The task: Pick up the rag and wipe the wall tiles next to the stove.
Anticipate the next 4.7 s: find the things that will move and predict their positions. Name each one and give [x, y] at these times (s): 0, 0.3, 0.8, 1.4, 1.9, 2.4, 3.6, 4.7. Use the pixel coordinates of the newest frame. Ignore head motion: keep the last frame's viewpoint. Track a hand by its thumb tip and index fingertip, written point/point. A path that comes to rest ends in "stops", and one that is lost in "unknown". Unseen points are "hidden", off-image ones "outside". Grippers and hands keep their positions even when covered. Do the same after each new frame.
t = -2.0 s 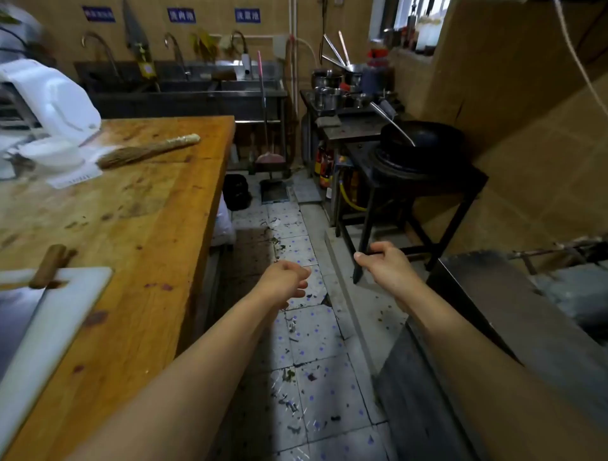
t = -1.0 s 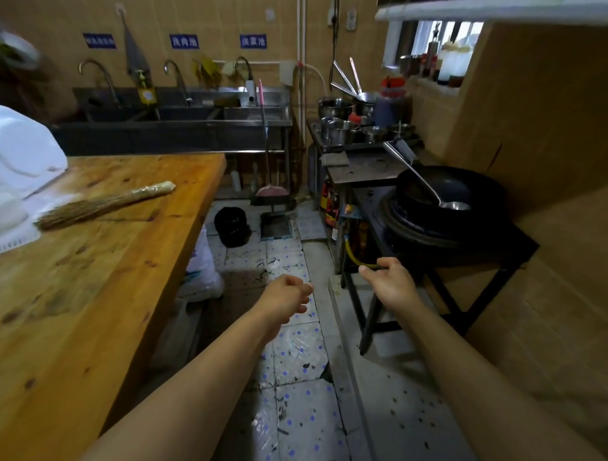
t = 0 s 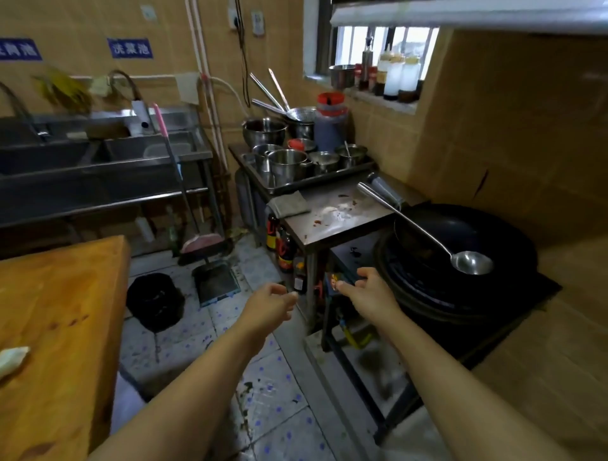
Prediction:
gray rag: [289, 204] [289, 204] [289, 204] [289, 204] [289, 208] [294, 198] [401, 228] [545, 220]
left hand: [295, 289]/[288, 288] [290, 239]/[284, 241] [280, 205]/[276, 210] [279, 201]/[270, 205] [282, 210]/[278, 216] [276, 198]/[269, 187] [401, 232]/[408, 215] [518, 227]/[517, 207]
right hand: [336, 281]/[354, 270] [318, 234]/[333, 227] [301, 203]/[313, 200] [299, 199]/[308, 196] [301, 204]/[303, 204] [306, 193]/[301, 181] [407, 215]/[416, 210] [552, 222]/[562, 216]

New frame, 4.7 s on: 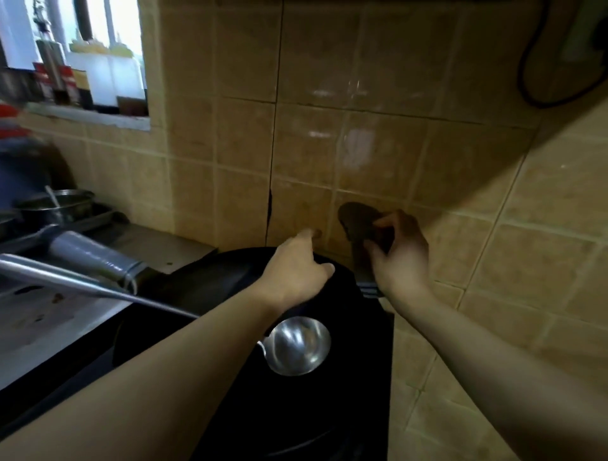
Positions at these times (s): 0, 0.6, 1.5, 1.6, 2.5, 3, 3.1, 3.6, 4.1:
gray rag: [361, 238] [396, 172] [395, 127] [368, 160] [335, 77] [297, 70] [266, 120] [256, 104] [232, 52]
left hand: [336, 260]/[320, 228] [352, 202]/[348, 169] [348, 156]/[354, 109] [342, 161]/[350, 117] [285, 156]/[281, 113] [260, 150]/[255, 107] [257, 156]/[253, 115] [227, 151]/[219, 110] [218, 153]/[208, 113]
right hand: [370, 238]/[378, 225] [405, 187]/[406, 174] [390, 153]/[402, 120] [374, 183]/[372, 154] [330, 98]/[344, 65] [307, 99]/[301, 60] [282, 136]/[270, 110] [272, 129]/[255, 102] [243, 81]/[234, 50]

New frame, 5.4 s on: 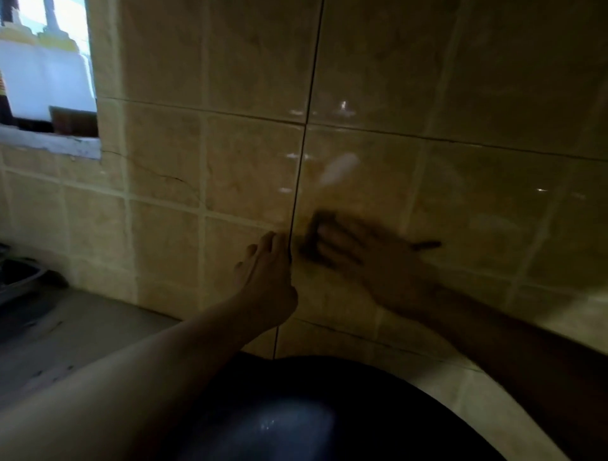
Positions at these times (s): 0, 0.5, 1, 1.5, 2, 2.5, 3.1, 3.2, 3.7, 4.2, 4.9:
gray rag: [320, 239] [409, 185] [511, 199] [564, 266] [492, 383] [432, 379] [376, 305] [361, 275] [300, 265] [246, 270] [284, 329]
left hand: [291, 284]/[284, 237] [352, 293]/[339, 239] [434, 304]/[417, 245] [486, 343]/[472, 287] [483, 376]/[462, 329] [429, 352]/[408, 330] [349, 320]/[335, 299] [341, 313]/[327, 295] [281, 312]/[272, 291] [231, 318]/[223, 306] [254, 329]/[246, 317]
right hand: [350, 257]/[321, 235] [435, 211]/[413, 182] [535, 229]/[523, 194] [595, 305]/[568, 264] [544, 411]/[496, 375] [474, 401]/[438, 375] [407, 320]/[377, 298] [392, 292]/[364, 267] [328, 282]/[302, 259] [271, 280]/[255, 266] [310, 340]/[298, 338]

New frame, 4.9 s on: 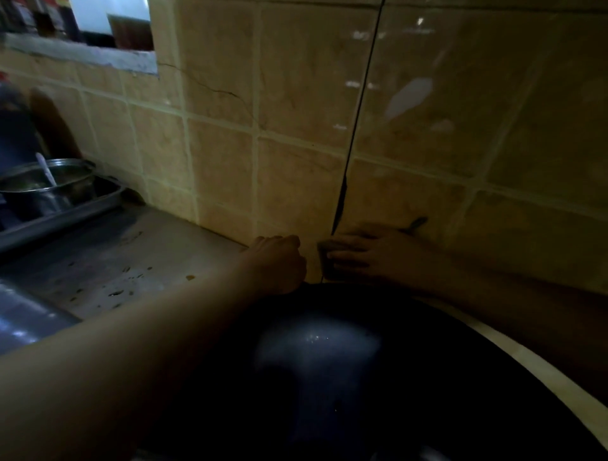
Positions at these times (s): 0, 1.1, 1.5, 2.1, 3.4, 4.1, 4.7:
gray rag: [333, 259] [485, 331] [482, 336] [510, 337] [556, 388] outside outside
left hand: [304, 254]/[296, 243] [496, 318]/[470, 305] [531, 328]/[512, 332] [550, 334]/[525, 346] outside/[580, 345] outside outside
right hand: [359, 272]/[346, 271] [522, 357]/[492, 336] [512, 363]/[470, 334] [484, 369]/[453, 344] [585, 423]/[548, 382] outside outside

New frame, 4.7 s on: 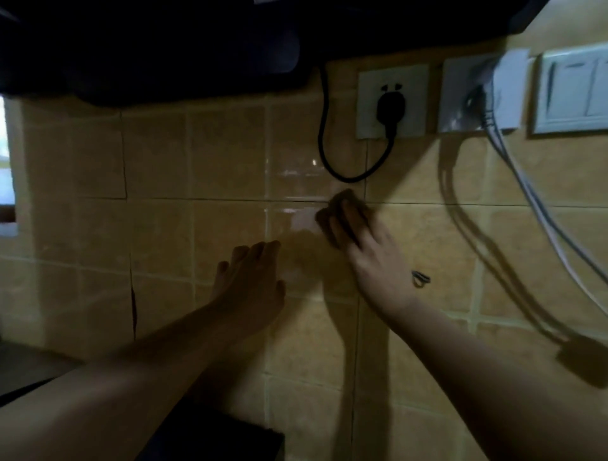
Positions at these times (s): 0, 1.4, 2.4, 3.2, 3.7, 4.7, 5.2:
gray rag: [341, 218] [522, 343] [376, 345] [305, 250] [310, 323] [374, 408] [425, 428]
left hand: [286, 271]/[280, 230] [403, 341]/[406, 283] [325, 348]/[320, 291] [287, 358]/[269, 310] [284, 397]/[268, 353] [340, 435]/[332, 377] [373, 442]/[370, 382]
right hand: [351, 256]/[340, 216] [514, 385]/[525, 337] [403, 386]/[368, 346] [320, 278]/[302, 249] [325, 344]/[298, 317] [413, 444]/[374, 403] outside/[425, 424]

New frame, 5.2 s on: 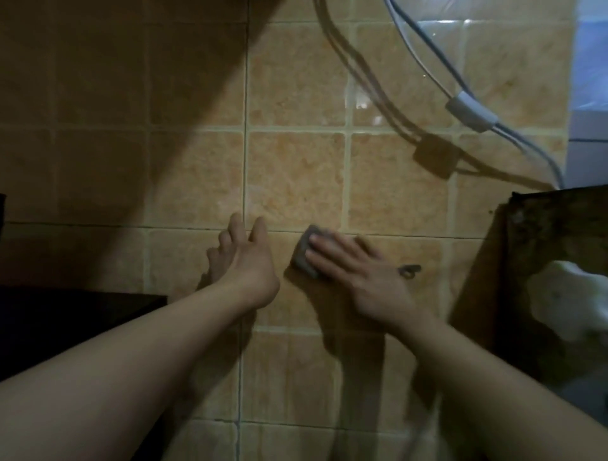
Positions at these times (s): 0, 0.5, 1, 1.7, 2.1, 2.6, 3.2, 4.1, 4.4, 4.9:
gray rag: [313, 252] [393, 231] [455, 280] [407, 265] [321, 351] [263, 355] [228, 337] [188, 328] [187, 316] [188, 382]
left hand: [261, 267]/[259, 209] [325, 273]/[335, 210] [345, 301]/[353, 242] [311, 340]/[318, 278] [274, 366]/[271, 304] [230, 378]/[223, 317] [208, 390]/[197, 328] [170, 432]/[162, 370] [164, 440]/[158, 377] outside/[149, 394]
right hand: [347, 279]/[314, 250] [399, 269]/[394, 224] [445, 307]/[469, 265] [399, 294]/[407, 258] [338, 378]/[314, 346] [281, 388]/[256, 355] [251, 361]/[226, 331] [198, 363]/[190, 334] [200, 340]/[196, 319] [211, 410]/[191, 386]

